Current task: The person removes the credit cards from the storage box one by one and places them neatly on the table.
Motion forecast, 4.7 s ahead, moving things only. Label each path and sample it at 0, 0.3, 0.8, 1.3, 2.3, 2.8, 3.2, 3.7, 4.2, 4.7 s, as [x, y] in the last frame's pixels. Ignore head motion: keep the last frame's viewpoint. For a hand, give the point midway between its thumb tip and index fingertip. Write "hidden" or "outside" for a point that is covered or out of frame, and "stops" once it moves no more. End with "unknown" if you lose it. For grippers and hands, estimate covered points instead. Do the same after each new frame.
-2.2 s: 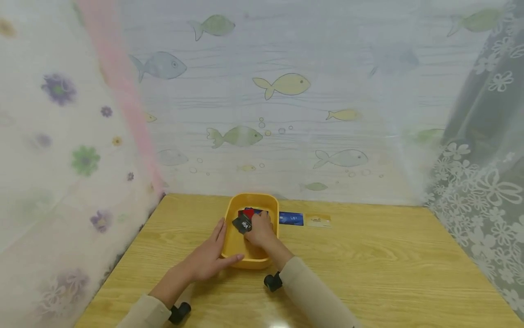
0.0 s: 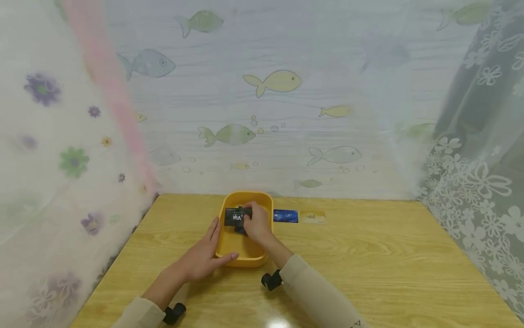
black VIP card: [238, 217] [239, 216] [249, 218] [258, 219] [283, 221] [299, 220] [318, 220] [332, 219] [340, 219] [343, 220]
right hand: [241, 211] [243, 209] [255, 211] [263, 211] [285, 211] [304, 210] [322, 209] [336, 209] [344, 212] [348, 212]

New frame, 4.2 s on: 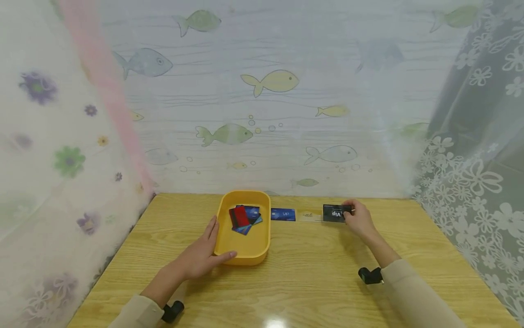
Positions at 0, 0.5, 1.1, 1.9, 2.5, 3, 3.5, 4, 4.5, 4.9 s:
right hand: [341, 209] [344, 209] [343, 213] [342, 215] [342, 215] [333, 211] [309, 212] [289, 216] [272, 219] [261, 220]

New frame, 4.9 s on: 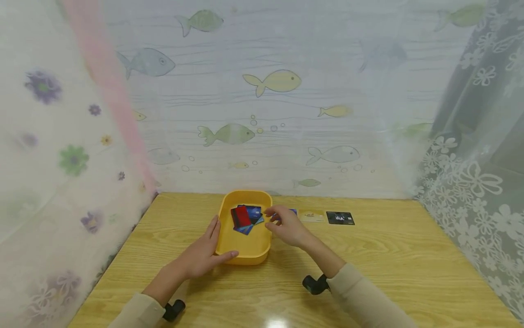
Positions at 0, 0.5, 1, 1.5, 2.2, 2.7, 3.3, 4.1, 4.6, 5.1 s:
red card with black stripe: [242, 216] [242, 216] [242, 216] [240, 216] [240, 215] [238, 215] [237, 213] [238, 206] stops
right hand: [262, 219] [251, 221] [240, 223] [237, 219] [240, 219] [240, 221] [237, 216] [241, 206] [242, 204] [243, 201]

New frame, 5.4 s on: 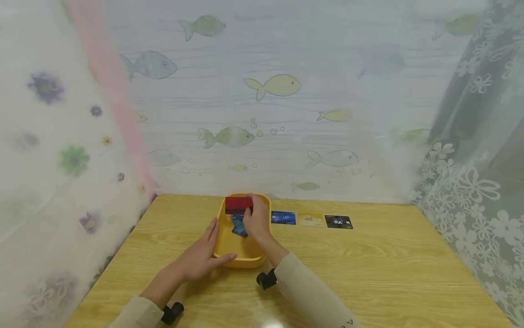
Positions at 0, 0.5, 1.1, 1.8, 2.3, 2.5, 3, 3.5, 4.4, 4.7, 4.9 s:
red card with black stripe: [239, 205] [242, 205] [248, 211] [260, 213] [266, 215] [269, 215] [277, 216] [287, 217] [288, 226] stops
right hand: [244, 201] [247, 201] [252, 206] [266, 207] [271, 210] [273, 210] [281, 211] [292, 214] [293, 223] stops

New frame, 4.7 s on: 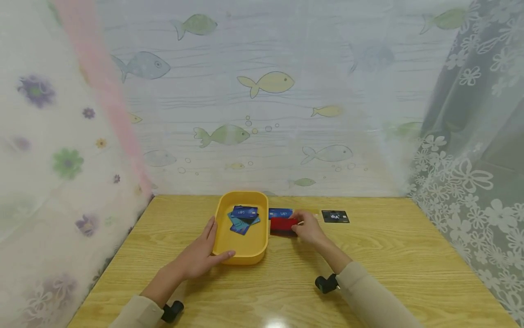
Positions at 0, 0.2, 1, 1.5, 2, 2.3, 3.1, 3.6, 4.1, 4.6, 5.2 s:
right hand: [289, 223] [288, 224] [286, 226] [285, 227] [284, 228] [284, 228] [284, 228] [283, 224] [274, 218] [253, 218] [234, 216]

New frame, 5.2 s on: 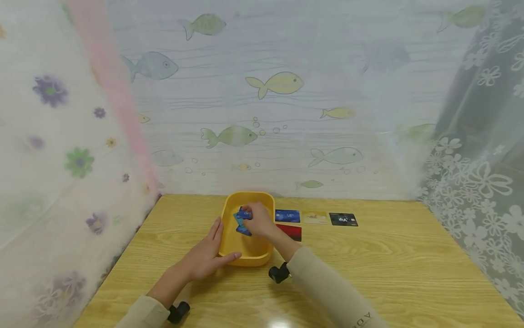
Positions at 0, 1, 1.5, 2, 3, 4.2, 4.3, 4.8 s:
right hand: [241, 216] [249, 213] [245, 218] [243, 222] [242, 209] [244, 204] [244, 204] [250, 207]

